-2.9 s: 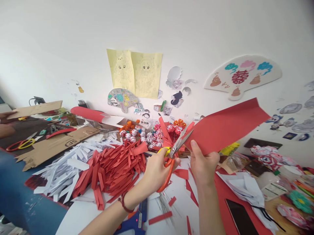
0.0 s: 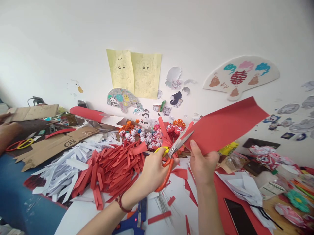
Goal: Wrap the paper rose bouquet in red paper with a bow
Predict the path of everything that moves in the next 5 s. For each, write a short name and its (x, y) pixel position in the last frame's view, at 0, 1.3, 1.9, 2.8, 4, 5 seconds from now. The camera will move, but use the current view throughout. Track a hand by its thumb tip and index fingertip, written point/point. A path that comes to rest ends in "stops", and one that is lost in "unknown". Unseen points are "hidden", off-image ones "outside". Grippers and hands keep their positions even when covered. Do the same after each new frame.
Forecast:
scissors with yellow and orange handles: (171, 153) (171, 153) (172, 153) (171, 153) (150, 155) (148, 156)
folded red paper sheet: (225, 125) (227, 125) (228, 125) (227, 125) (186, 135) (185, 137)
left hand: (175, 159)/(166, 161) (175, 160)/(166, 162) (176, 160)/(164, 163) (176, 160)/(162, 164) (154, 166)/(143, 167) (150, 170)/(142, 169)
right hand: (192, 141)/(192, 142) (193, 141)/(192, 145) (193, 141)/(192, 145) (193, 141)/(193, 145) (181, 157)/(181, 151) (180, 157)/(181, 154)

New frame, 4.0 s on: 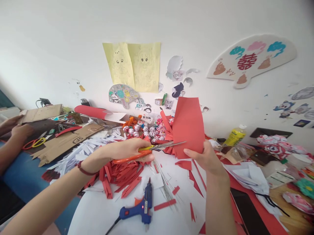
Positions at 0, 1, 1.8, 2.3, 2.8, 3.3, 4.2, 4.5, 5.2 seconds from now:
scissors with yellow and orange handles: (152, 148) (150, 149) (152, 149) (153, 149) (127, 173) (113, 212) (148, 231) (185, 208) (183, 185)
folded red paper sheet: (188, 127) (187, 128) (188, 129) (189, 128) (208, 139) (215, 166) stops
left hand: (156, 158)/(146, 160) (152, 162)/(145, 162) (153, 162)/(143, 161) (153, 162)/(147, 156) (125, 185)/(130, 175) outside/(117, 223) outside (187, 228)/(178, 209) (180, 190)/(179, 188)
right hand: (183, 149)/(184, 143) (182, 149)/(184, 146) (184, 150)/(183, 141) (185, 148)/(188, 149) (202, 159)/(208, 171) (214, 184)/(214, 183) (194, 194)/(195, 195) (210, 213)/(211, 216) (198, 214)/(200, 219)

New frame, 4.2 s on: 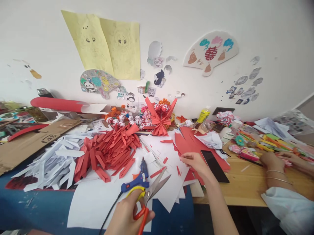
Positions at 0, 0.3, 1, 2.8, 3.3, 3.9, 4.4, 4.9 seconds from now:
scissors with yellow and orange handles: (148, 195) (174, 171) (171, 157) (168, 161) stops
tiny red paper strip: hidden hidden hidden hidden hidden (162, 127) (165, 154) (142, 162)
tiny red paper strip: hidden hidden hidden hidden hidden hidden (167, 155) (158, 185)
left hand: (152, 213)/(146, 205) (178, 177)/(169, 170) (169, 159)/(168, 158) (159, 126)/(156, 126) (160, 125)/(157, 125) (161, 128)/(159, 130) (166, 155)/(163, 154) (144, 165)/(143, 163)
right hand: (179, 158)/(180, 160) (191, 165)/(191, 168) (183, 171)/(185, 173) unknown

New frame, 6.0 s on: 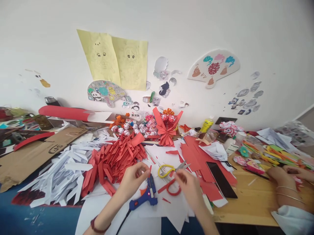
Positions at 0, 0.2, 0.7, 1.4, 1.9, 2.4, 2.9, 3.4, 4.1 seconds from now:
paper rose bouquet in red wrapping: (167, 129) (167, 129) (167, 127) (181, 126) (185, 131) (184, 130) (186, 132) (188, 135) (193, 139)
tiny red paper strip: (150, 169) (158, 147) hidden hidden hidden hidden hidden hidden hidden
left hand: (151, 169)/(149, 173) (157, 149)/(157, 151) (165, 136)/(163, 136) (176, 149)/(175, 154) (176, 153)/(175, 156) (177, 152)/(174, 155) (177, 154)/(175, 158) (173, 153)/(170, 161) (173, 174)/(175, 172)
right hand: (173, 172)/(175, 175) (174, 142)/(176, 139) (166, 135)/(165, 135) (175, 149)/(175, 148) (179, 157)/(177, 152) (179, 156)/(178, 150) (183, 153)/(183, 148) (184, 154)/(184, 147) (187, 159)/(184, 151)

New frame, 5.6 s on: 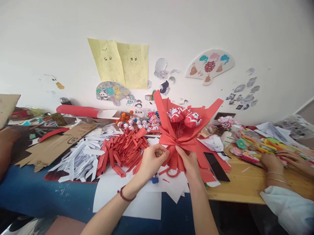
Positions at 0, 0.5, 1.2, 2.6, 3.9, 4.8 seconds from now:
paper rose bouquet in red wrapping: (180, 133) (177, 134) (175, 137) (178, 144) stops
left hand: (170, 151)/(167, 155) (169, 150)/(165, 148) (166, 154)/(165, 157) (147, 150)/(147, 152) (150, 154)/(153, 153) (149, 152)/(152, 152)
right hand: (177, 145)/(178, 140) (174, 146)/(177, 140) (173, 150)/(174, 145) (175, 153)/(177, 151) (173, 156)/(175, 155) (174, 156)/(176, 154)

